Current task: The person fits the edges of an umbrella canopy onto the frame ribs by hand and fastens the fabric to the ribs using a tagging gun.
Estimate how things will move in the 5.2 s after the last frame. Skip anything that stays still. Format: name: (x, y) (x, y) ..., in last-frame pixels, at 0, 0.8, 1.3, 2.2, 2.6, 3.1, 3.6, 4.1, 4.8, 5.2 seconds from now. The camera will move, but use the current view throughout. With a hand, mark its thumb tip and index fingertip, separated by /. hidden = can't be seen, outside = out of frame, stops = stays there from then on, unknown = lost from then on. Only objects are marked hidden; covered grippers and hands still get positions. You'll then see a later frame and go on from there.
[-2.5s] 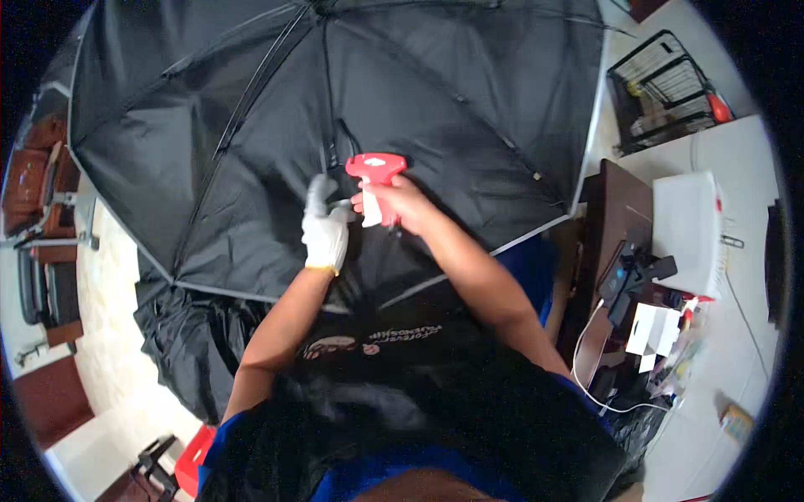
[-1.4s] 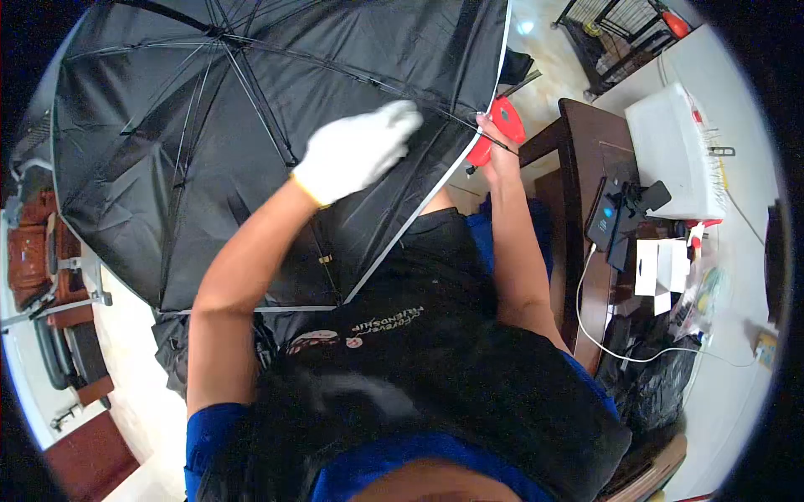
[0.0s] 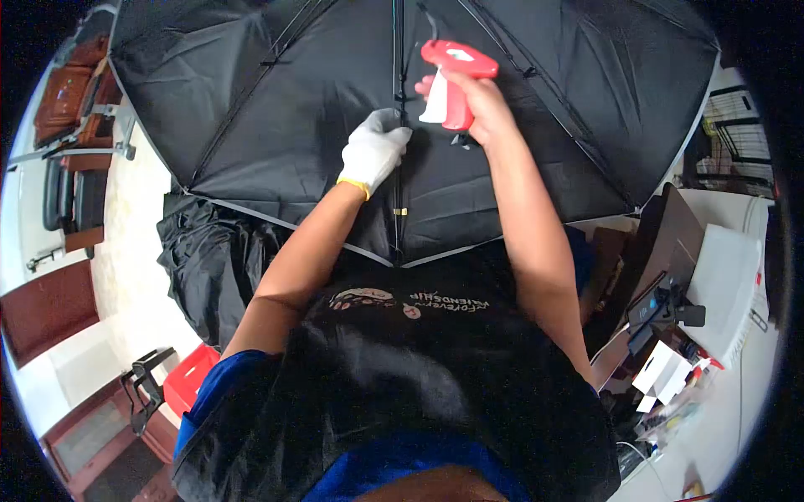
black umbrella with grey trim: (402, 88) (382, 92) (381, 85) (383, 83) (381, 88) (377, 91) (381, 70) (386, 84) (386, 97) (388, 94)
red and white tagging gun: (457, 73) (433, 112) (433, 107) (437, 121) (434, 124) (431, 121) (468, 117) (541, 157) (440, 111) (434, 115)
left hand: (406, 132)/(400, 124) (390, 122)/(388, 117) (392, 122)/(394, 117) (398, 130)/(396, 129) (394, 130)/(395, 127) (392, 128)/(402, 125) (380, 117)/(347, 85) (235, 98)/(250, 65) (399, 129)/(392, 124) (392, 122)/(392, 121)
right hand: (447, 69)/(434, 65) (420, 122)/(421, 115) (421, 112)/(417, 113) (425, 132)/(418, 129) (420, 138)/(415, 134) (419, 132)/(413, 130) (450, 127)/(437, 116) (526, 164)/(518, 147) (433, 121)/(426, 114) (423, 127)/(425, 121)

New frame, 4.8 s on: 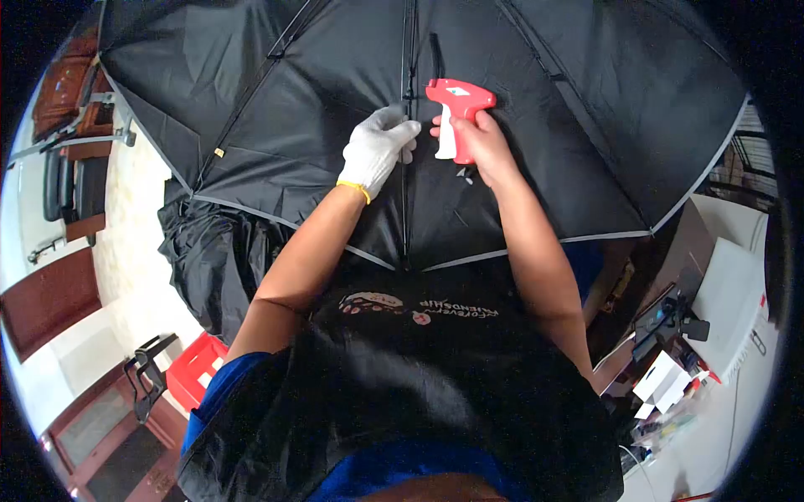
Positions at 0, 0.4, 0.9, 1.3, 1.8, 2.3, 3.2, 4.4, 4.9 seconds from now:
black umbrella with grey trim: (402, 88) (403, 85) (399, 84) (394, 82) (394, 82) (399, 82) (391, 80) (397, 64) (395, 61)
red and white tagging gun: (460, 105) (452, 109) (456, 106) (453, 106) (458, 109) (455, 122) (454, 120) (470, 114) (555, 165)
left hand: (415, 124)/(407, 117) (407, 116)/(407, 114) (406, 115)/(409, 110) (407, 116)/(414, 111) (411, 121)/(415, 114) (410, 132)/(412, 123) (407, 131)/(411, 120) (394, 123)/(380, 83) (226, 81)/(251, 44)
right hand: (452, 117)/(444, 108) (441, 122)/(442, 115) (443, 118)/(439, 113) (441, 117)/(437, 112) (448, 120)/(440, 116) (444, 136)/(440, 130) (440, 133)/(436, 131) (456, 127)/(447, 118) (541, 175)/(531, 154)

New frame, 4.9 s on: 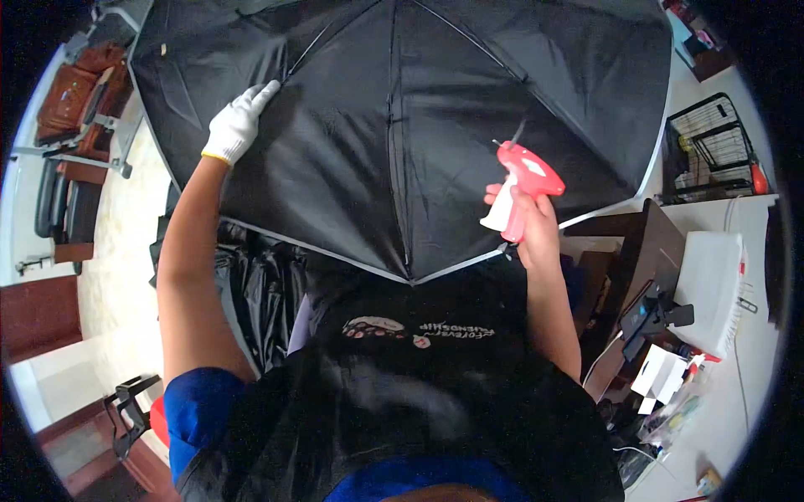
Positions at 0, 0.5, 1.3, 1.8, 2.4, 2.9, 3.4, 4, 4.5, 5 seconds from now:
black umbrella with grey trim: (392, 107) (395, 114) (396, 126) (394, 123) (398, 125) (396, 124) (396, 119) (400, 79) (404, 102) (401, 118)
red and white tagging gun: (525, 178) (454, 102) (442, 143) (439, 142) (446, 155) (442, 157) (440, 154) (571, 186) (514, 166) (448, 135)
left hand: (250, 111)/(275, 81) (413, 157)/(385, 133) (405, 148)/(404, 146) (410, 148)/(413, 142) (413, 166)/(408, 158) (409, 162)/(409, 156) (411, 164)/(415, 154) (337, 134)/(347, 94) (271, 116)/(284, 93) (407, 153)/(401, 153)
right hand: (515, 187)/(505, 173) (449, 116)/(441, 112) (430, 157)/(428, 151) (428, 154)/(424, 152) (436, 167)/(429, 163) (430, 170)/(425, 169) (428, 164)/(422, 163) (549, 196)/(536, 170) (504, 182)/(499, 163) (445, 145)/(435, 136)

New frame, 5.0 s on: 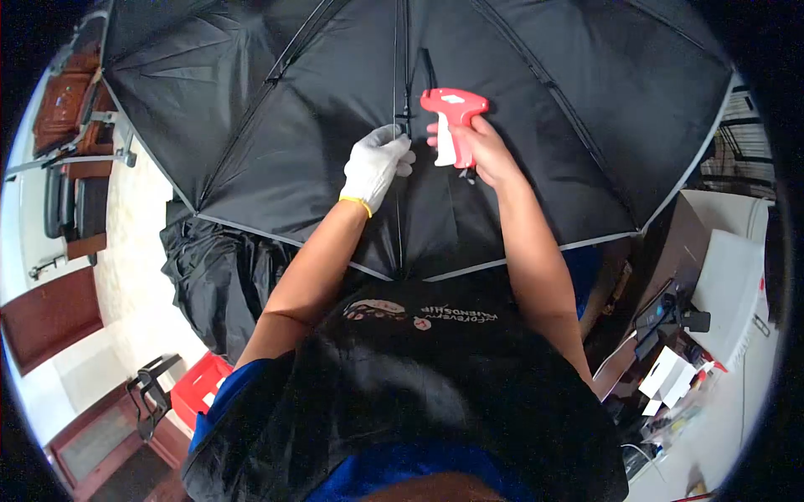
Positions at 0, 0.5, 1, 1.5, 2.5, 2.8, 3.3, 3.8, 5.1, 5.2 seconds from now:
black umbrella with grey trim: (400, 95) (396, 101) (393, 101) (389, 98) (393, 99) (389, 100) (391, 95) (397, 74) (400, 91) (400, 92)
red and white tagging gun: (455, 113) (444, 127) (447, 124) (443, 123) (446, 140) (446, 136) (443, 136) (459, 134) (450, 120) (448, 120)
left hand: (408, 136)/(402, 134) (402, 134)/(399, 131) (401, 135)/(403, 129) (404, 138)/(407, 132) (406, 161)/(406, 146) (405, 161)/(406, 145) (411, 165)/(416, 145) (389, 152)/(375, 115) (410, 138)/(404, 134) (410, 138)/(405, 132)
right hand: (452, 125)/(440, 113) (433, 142)/(434, 125) (435, 139)/(432, 131) (433, 136)/(428, 128) (437, 153)/(431, 146) (434, 152)/(428, 146) (431, 148)/(424, 146) (446, 146)/(437, 137) (444, 135)/(437, 122) (437, 135)/(436, 122)

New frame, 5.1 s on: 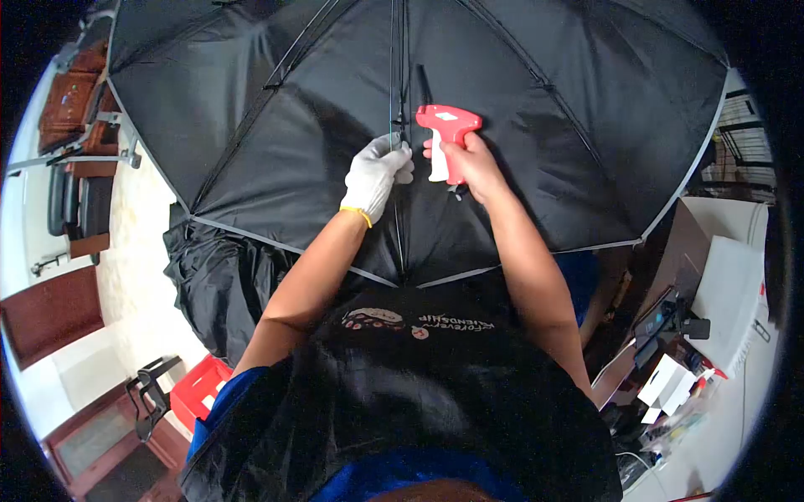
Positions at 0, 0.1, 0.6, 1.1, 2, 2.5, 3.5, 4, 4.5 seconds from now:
black umbrella with grey trim: (400, 100) (400, 101) (395, 101) (391, 102) (395, 109) (394, 105) (449, 37) (460, 12) outside
red and white tagging gun: (448, 129) (447, 128) (445, 132) (440, 130) (445, 147) (441, 142) (674, 308) (685, 260) (678, 268)
left hand: (409, 147)/(404, 142) (409, 146)/(404, 141) (405, 147)/(403, 141) (407, 148)/(409, 141) (407, 158)/(405, 150) (406, 158)/(407, 148) (418, 151)/(401, 121) (355, 157)/(316, 125) (321, 159)/(286, 134)
right hand: (443, 144)/(436, 131) (436, 144)/(435, 131) (433, 146)/(431, 138) (429, 141)/(424, 138) (433, 161)/(429, 156) (430, 158)/(424, 154) (661, 309)/(671, 308) (675, 263)/(684, 276) unknown

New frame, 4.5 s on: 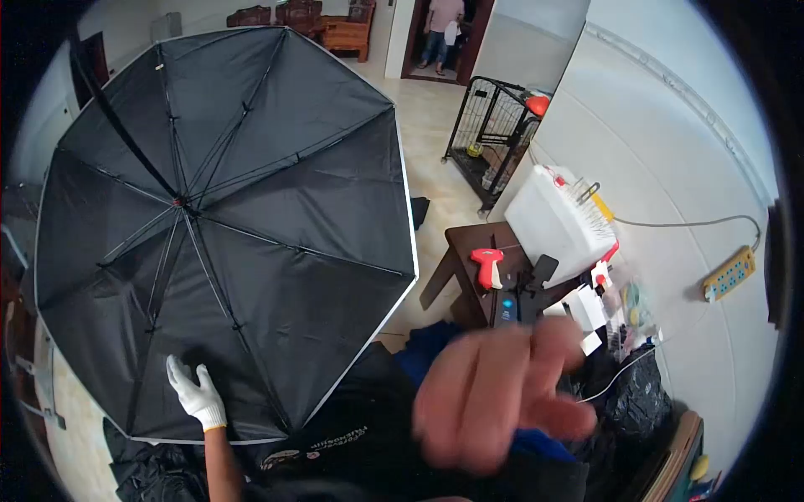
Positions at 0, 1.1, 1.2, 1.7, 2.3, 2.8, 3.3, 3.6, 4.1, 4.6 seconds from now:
black umbrella with grey trim: (214, 226) (220, 291) (219, 291) (212, 280) (208, 229) (110, 148) hidden hidden hidden (15, 288)
left hand: (197, 368)/(170, 357) (198, 365)/(176, 355) (198, 365)/(175, 355) (196, 361)/(171, 350) (161, 147)/(177, 147) (125, 37)/(128, 35) unknown
right hand: (562, 414)/(510, 364) (290, 263)/(283, 247) (287, 243)/(289, 228) (305, 252)/(299, 247) unknown

